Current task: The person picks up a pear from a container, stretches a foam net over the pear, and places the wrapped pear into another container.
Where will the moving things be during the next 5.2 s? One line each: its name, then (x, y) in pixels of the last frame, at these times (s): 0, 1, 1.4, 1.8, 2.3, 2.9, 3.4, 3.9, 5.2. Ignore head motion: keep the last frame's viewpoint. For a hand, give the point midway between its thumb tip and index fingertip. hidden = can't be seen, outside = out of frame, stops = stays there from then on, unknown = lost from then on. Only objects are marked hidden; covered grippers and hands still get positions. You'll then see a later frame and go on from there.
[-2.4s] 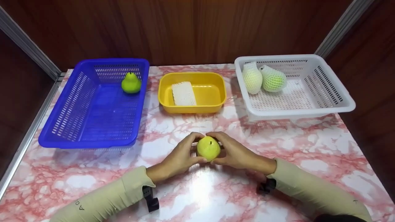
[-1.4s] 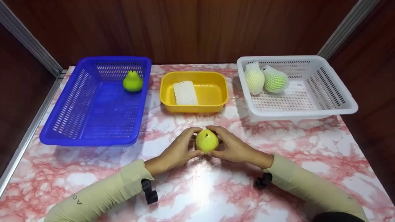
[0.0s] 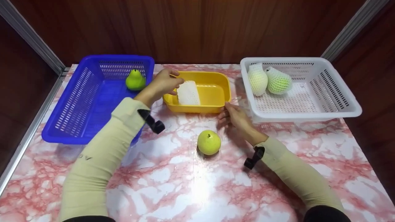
white foam net sleeve: (188, 93) (190, 93) (191, 93) (190, 90) (192, 86) (192, 76) (204, 74) (215, 80) (221, 111)
left hand: (185, 77) (185, 90) (184, 92) (185, 88) (185, 83) (186, 75) (197, 77) (207, 89) (216, 104)

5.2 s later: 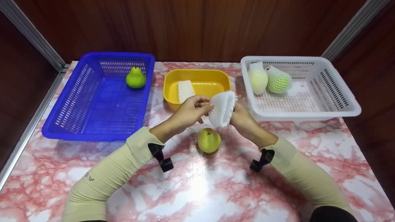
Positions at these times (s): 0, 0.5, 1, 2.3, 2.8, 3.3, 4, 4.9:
white foam net sleeve: (222, 109) (214, 103) (217, 105) (209, 134) (209, 131) (210, 131) (208, 132) (209, 135)
left hand: (217, 102) (213, 108) (204, 103) (200, 132) (198, 128) (208, 134) stops
right hand: (220, 106) (226, 103) (223, 104) (222, 129) (220, 125) (220, 125) (216, 134) (217, 134)

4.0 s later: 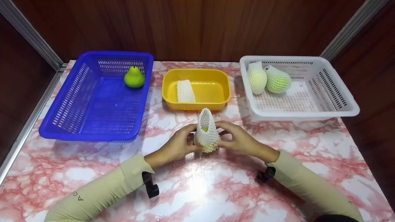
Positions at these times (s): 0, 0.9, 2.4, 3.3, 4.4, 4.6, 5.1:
yellow-green pear: (207, 139) (208, 140) (207, 140) (210, 125) (211, 118) stops
white foam net sleeve: (207, 132) (208, 135) (206, 138) (210, 125) (211, 118) stops
left hand: (208, 136) (208, 134) (205, 139) (209, 121) (202, 114) stops
right hand: (215, 134) (216, 134) (214, 138) (217, 122) (223, 116) (226, 114) (224, 117)

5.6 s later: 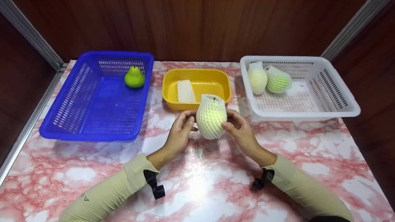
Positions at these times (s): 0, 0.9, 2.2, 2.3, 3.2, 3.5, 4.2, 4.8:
yellow-green pear: (212, 117) (212, 116) (212, 116) (212, 116) (211, 117) (213, 118) (214, 121) (215, 125)
left hand: (200, 114) (203, 115) (201, 115) (202, 114) (200, 112) (205, 113) (211, 120) (211, 123)
right hand: (224, 114) (225, 112) (227, 114) (225, 114) (224, 115) (223, 114) (218, 120) (222, 122)

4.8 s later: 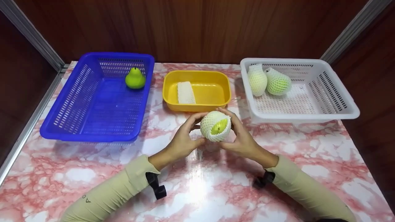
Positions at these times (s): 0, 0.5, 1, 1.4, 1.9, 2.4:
yellow-green pear: (215, 126) (223, 121) (253, 93) (274, 73) (299, 36) hidden
white foam net sleeve: (215, 126) (223, 120) (254, 92) (276, 71) (302, 34) hidden
left hand: (211, 124) (215, 118) (223, 106) (247, 108) (258, 111) unknown
right hand: (222, 124) (230, 118) (259, 91) (280, 68) (304, 33) unknown

